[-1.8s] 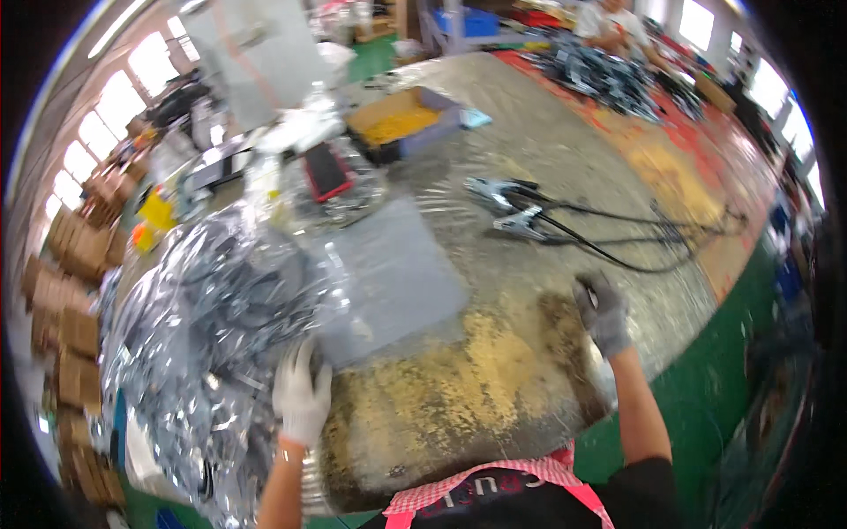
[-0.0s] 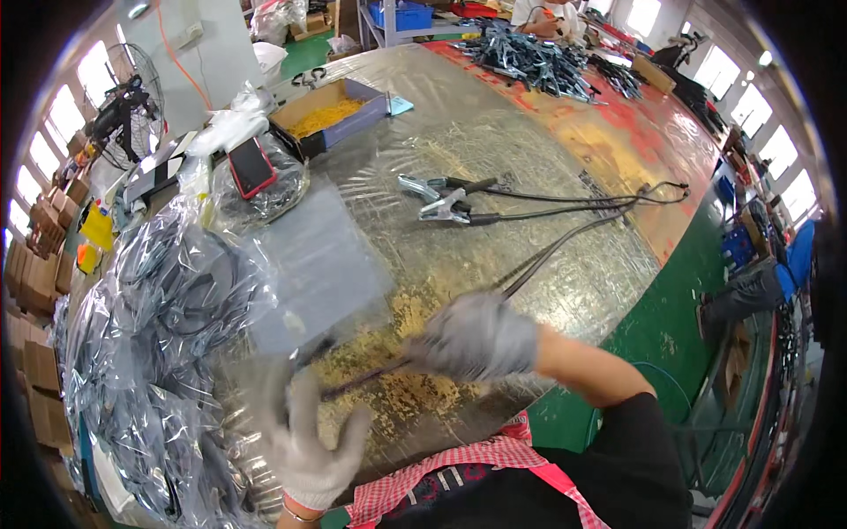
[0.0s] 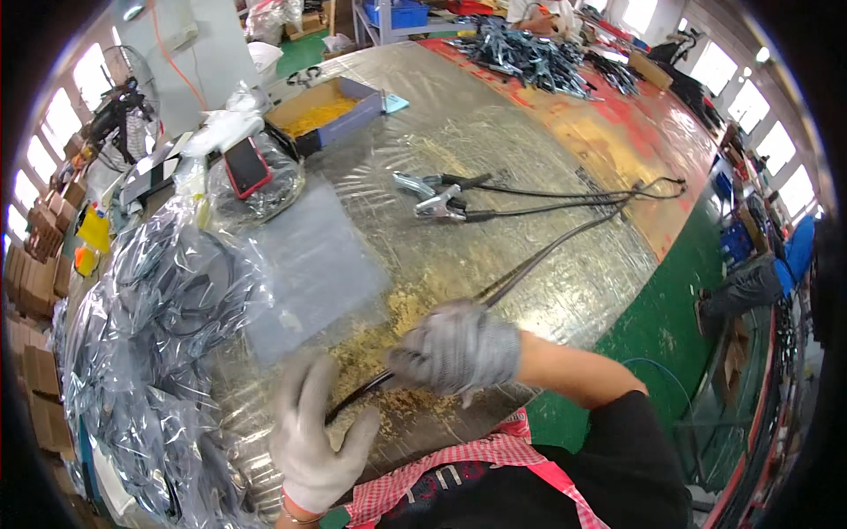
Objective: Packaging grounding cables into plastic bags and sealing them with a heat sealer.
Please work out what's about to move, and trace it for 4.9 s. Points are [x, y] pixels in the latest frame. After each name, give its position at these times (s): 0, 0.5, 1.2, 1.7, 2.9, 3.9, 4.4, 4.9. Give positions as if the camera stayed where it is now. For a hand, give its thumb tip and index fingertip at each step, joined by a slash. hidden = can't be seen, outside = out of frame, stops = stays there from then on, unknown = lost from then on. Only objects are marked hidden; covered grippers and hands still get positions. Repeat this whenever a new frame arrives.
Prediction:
black grounding cable with metal clamp: [487, 296] [319, 419] [374, 400] [377, 414] [388, 411] [381, 406] [381, 406] [382, 416]
clear plastic bag: [311, 271] [311, 271] [311, 271] [311, 271] [317, 272] [313, 258] [317, 285] [340, 327]
left hand: [361, 410]/[327, 367] [253, 396]/[241, 364] [408, 468]/[378, 461] [341, 391]/[328, 372] [380, 375]/[368, 352] [321, 337]/[311, 316] [263, 355]/[265, 355] [335, 434]/[328, 403]
right hand: [411, 382]/[401, 355] [401, 417]/[394, 400] [379, 350]/[380, 326] [381, 389]/[359, 363] [358, 306]/[359, 298] [343, 333]/[343, 311] [384, 299]/[390, 285] [418, 345]/[405, 357]

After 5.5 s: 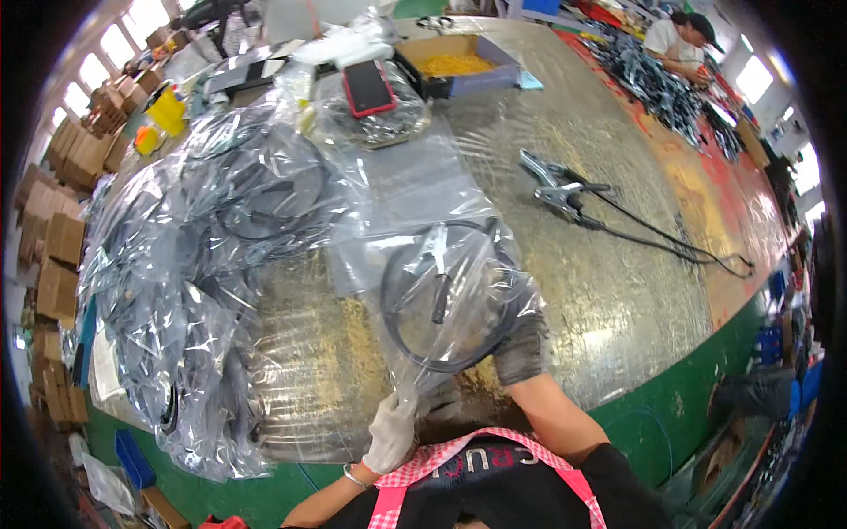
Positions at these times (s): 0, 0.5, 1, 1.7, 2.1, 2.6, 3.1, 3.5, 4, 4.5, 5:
black grounding cable with metal clamp: [447, 294] [304, 318] [153, 189] hidden hidden hidden hidden hidden hidden hidden hidden
black grounding cable with metal clamp: [633, 238] [633, 238] [639, 245] [571, 301] [453, 241] [440, 315] [428, 368] [436, 379] [443, 381] [433, 369] [433, 369]
clear plastic bag: [437, 294] [333, 266] [172, 166] hidden hidden hidden hidden hidden hidden hidden hidden
clear plastic bag: [404, 185] [404, 185] [404, 185] [404, 185] [404, 185] [404, 185] [404, 185] [404, 185] [404, 185] [402, 211] [408, 221]
left hand: [403, 395]/[404, 387] [222, 242]/[206, 211] [222, 171]/[215, 157] [384, 229]/[382, 199] [195, 264]/[204, 249] [393, 326]/[388, 302] [429, 441]/[417, 428] [440, 362]/[423, 318] [453, 369]/[448, 322] [419, 290]/[410, 279] [363, 287]/[350, 281]
right hand: [521, 283]/[506, 279] [558, 282]/[550, 263] [599, 234]/[605, 228] [479, 341]/[479, 322] [605, 296]/[607, 295] [522, 257]/[501, 265] [464, 316]/[464, 296] [454, 315]/[452, 300] [445, 288]/[431, 271] [427, 264]/[428, 252] [449, 241]/[453, 243]

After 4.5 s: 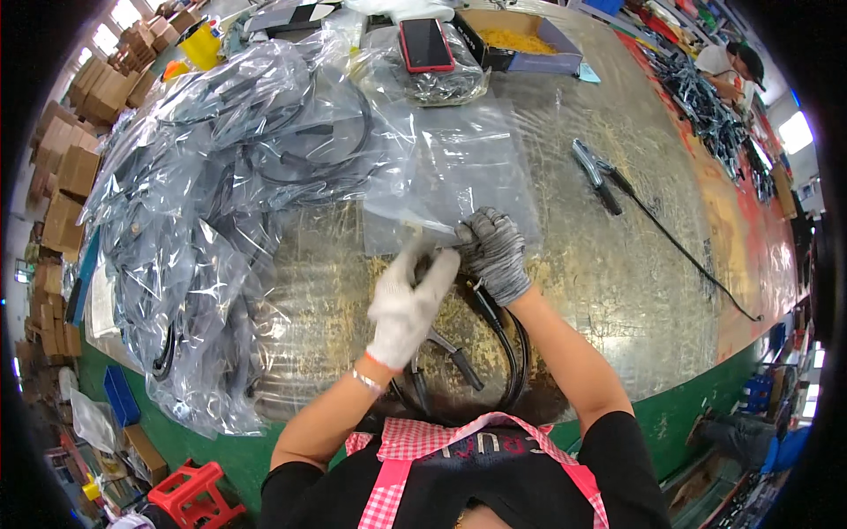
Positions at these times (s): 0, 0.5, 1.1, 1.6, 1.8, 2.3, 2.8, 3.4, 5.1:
black grounding cable with metal clamp: [461, 350] [461, 350] [461, 350] [458, 361] [477, 370] [475, 355] [465, 352] [404, 364] hidden
black grounding cable with metal clamp: [662, 229] [662, 229] [662, 229] [662, 229] [662, 229] [662, 229] [662, 229] [662, 229] [440, 165]
clear plastic bag: [447, 175] [451, 186] [436, 203] [457, 243] [481, 292] [462, 265] [474, 298] [465, 325] hidden
left hand: [455, 261]/[445, 248] [393, 248]/[379, 240] [338, 232]/[329, 238] [403, 343]/[401, 314] [410, 358]/[415, 357] [396, 359]/[411, 360] [396, 367]/[392, 345] [325, 328]/[316, 296] [236, 250]/[247, 226]
right hand: [461, 234]/[464, 223] [490, 215]/[494, 218] [513, 242]/[522, 231] [541, 297]/[513, 307] [558, 332]/[524, 345] [547, 275]/[525, 297] [553, 363]/[514, 379] [656, 335]/[642, 307] [646, 308]/[646, 298]

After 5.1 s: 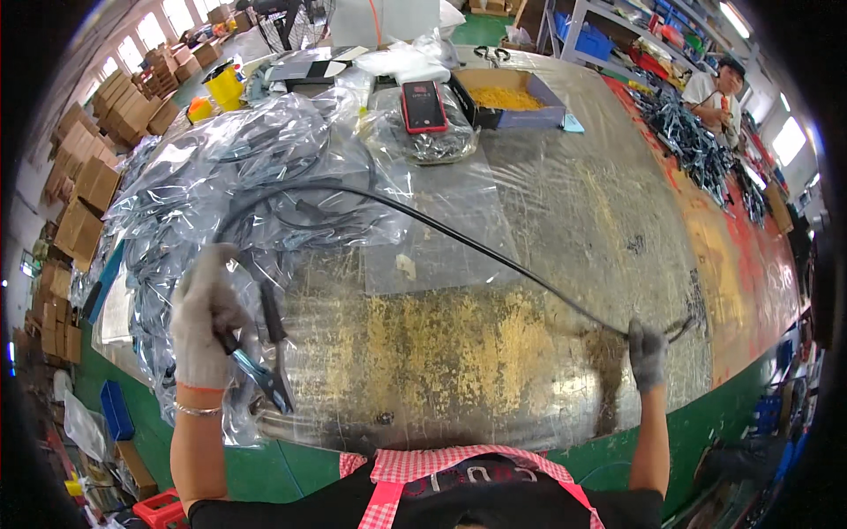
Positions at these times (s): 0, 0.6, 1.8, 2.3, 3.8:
black grounding cable with metal clamp: [423, 218] [476, 323] [440, 386] [432, 380] [432, 380]
clear plastic bag: [439, 235] [439, 235] [439, 235] [417, 228] [442, 229]
left hand: [252, 276]/[261, 261] [436, 370]/[428, 340] [447, 377]/[445, 335] [419, 284]/[413, 286] [422, 254]/[426, 226]
right hand: [623, 335]/[623, 325] [543, 261]/[517, 270] [445, 299]/[448, 283] [441, 267]/[441, 262] [498, 255]/[503, 243]

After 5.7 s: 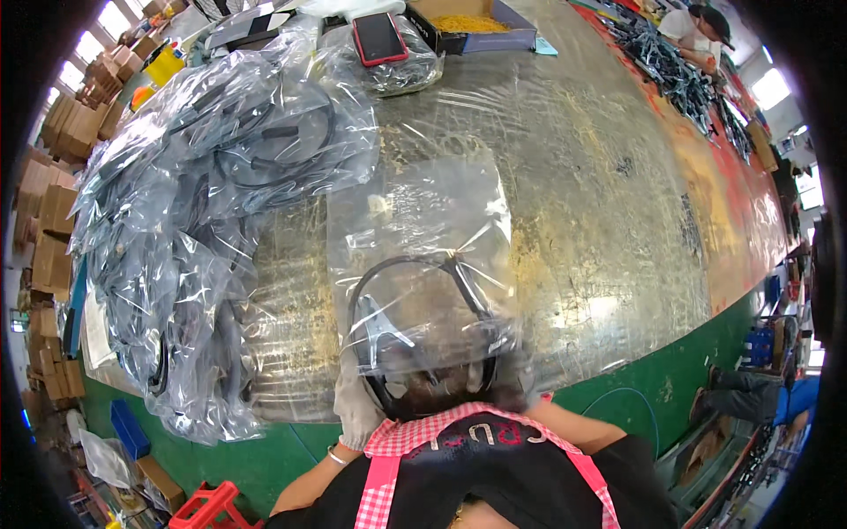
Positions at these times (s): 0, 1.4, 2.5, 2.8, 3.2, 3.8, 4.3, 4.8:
black grounding cable with metal clamp: [421, 331] hidden [82, 327] [102, 297] [120, 299] [110, 314] [104, 307] [92, 303]
clear plastic bag: [423, 271] [100, 460] [88, 315] [109, 291] [128, 294] [119, 311] [112, 305] [99, 302]
blue heat sealer: [77, 302] [77, 302] [77, 302] [77, 302] [77, 302] [77, 302] [77, 302] [95, 284]
left hand: [358, 366]/[363, 351] [180, 448]/[171, 410] [88, 268]/[90, 275] [121, 237]/[126, 232] [127, 230]/[133, 221] [121, 256]/[126, 243] [105, 255]/[109, 249] [104, 254]/[107, 248]

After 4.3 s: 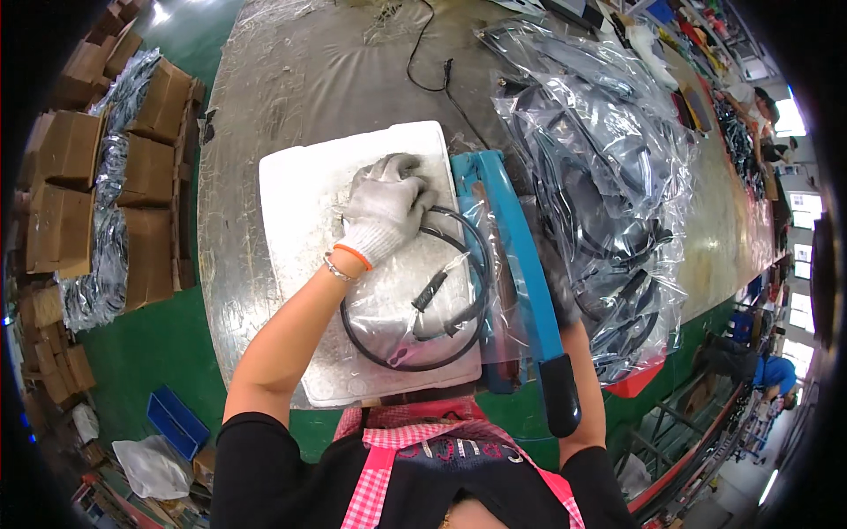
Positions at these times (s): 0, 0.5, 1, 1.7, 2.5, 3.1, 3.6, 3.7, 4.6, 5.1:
black grounding cable with metal clamp: [414, 291] [418, 290] [432, 300] [432, 300] [432, 300] [432, 300] [452, 294] [447, 289] [396, 331] [267, 349]
clear plastic bag: [434, 284] [430, 286] [442, 294] [442, 294] [442, 294] [442, 294] [462, 290] [458, 284] [402, 325] [267, 344]
blue heat sealer: [516, 271] [496, 258] [501, 257] [500, 272] [514, 259] [524, 257] [523, 260] [519, 262] [536, 282] [536, 282]
white foam board: [371, 264] [371, 264] [380, 264] [380, 270] [401, 271] [400, 272] [400, 283] stops
left hand: [427, 196]/[420, 186] [414, 193]/[410, 183] [321, 308]/[277, 285] [316, 314]/[274, 291] [347, 324]/[300, 297] [352, 328]/[305, 305] [431, 233]/[420, 195] [429, 229]/[416, 194] [328, 305]/[314, 297] [229, 359]/[216, 355]
right hand: [524, 254]/[508, 249] [501, 351]/[508, 320] [506, 327]/[510, 311] [504, 338]/[527, 310] [533, 324]/[556, 306] [541, 327]/[558, 309] [540, 321]/[561, 303] [535, 321]/[557, 303] [632, 340]/[623, 322] [644, 368]/[644, 353]

